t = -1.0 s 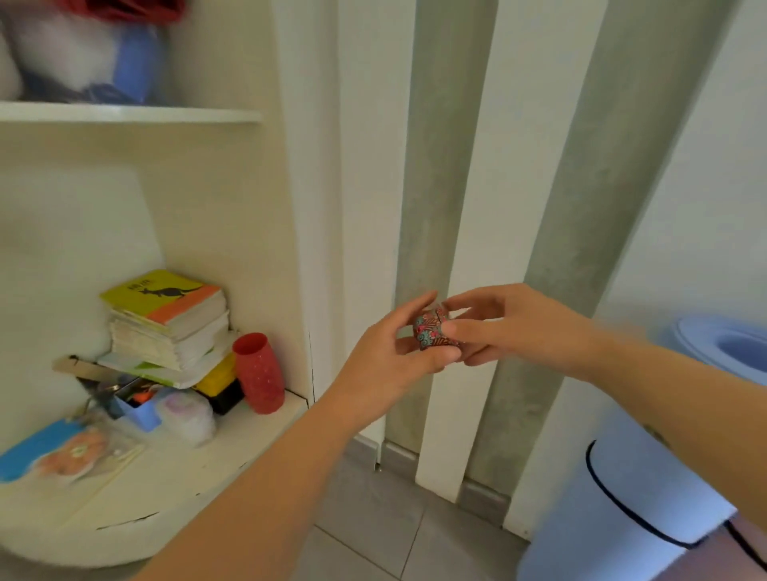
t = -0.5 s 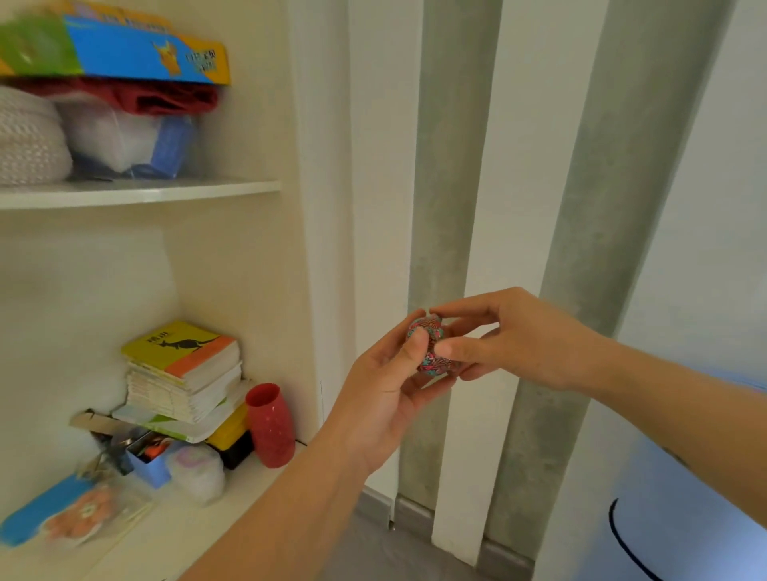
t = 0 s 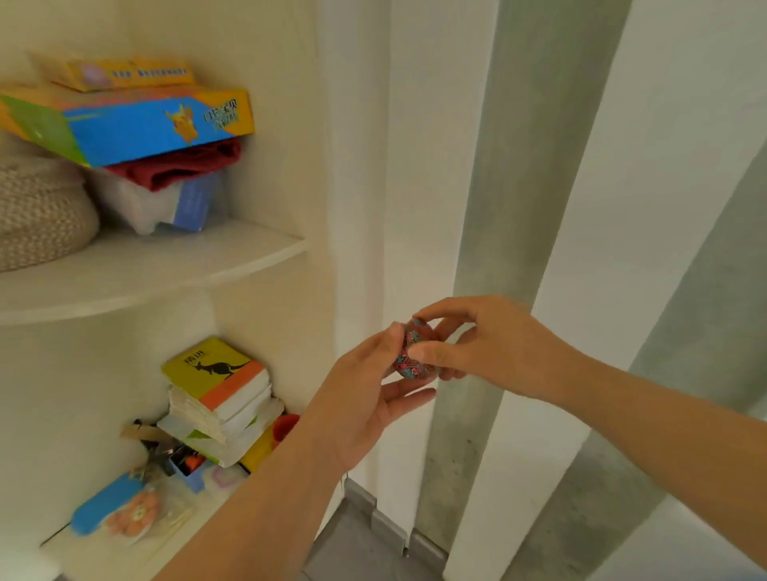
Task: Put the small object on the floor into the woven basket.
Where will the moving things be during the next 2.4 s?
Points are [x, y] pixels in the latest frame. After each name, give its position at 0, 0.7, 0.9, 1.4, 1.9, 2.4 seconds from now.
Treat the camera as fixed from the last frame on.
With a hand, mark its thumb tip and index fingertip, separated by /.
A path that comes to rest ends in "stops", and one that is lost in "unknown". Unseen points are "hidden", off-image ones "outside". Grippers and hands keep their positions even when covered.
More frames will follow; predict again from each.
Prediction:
small round patterned tin: [415, 350] [118, 61] outside outside outside outside
woven basket lid: [24, 171] [24, 171] [24, 171] outside outside outside
left hand: [399, 324]/[428, 332] [109, 23]/[161, 41] outside/[19, 78] outside outside outside
right hand: [406, 346]/[402, 319] outside/[126, 75] outside outside outside outside

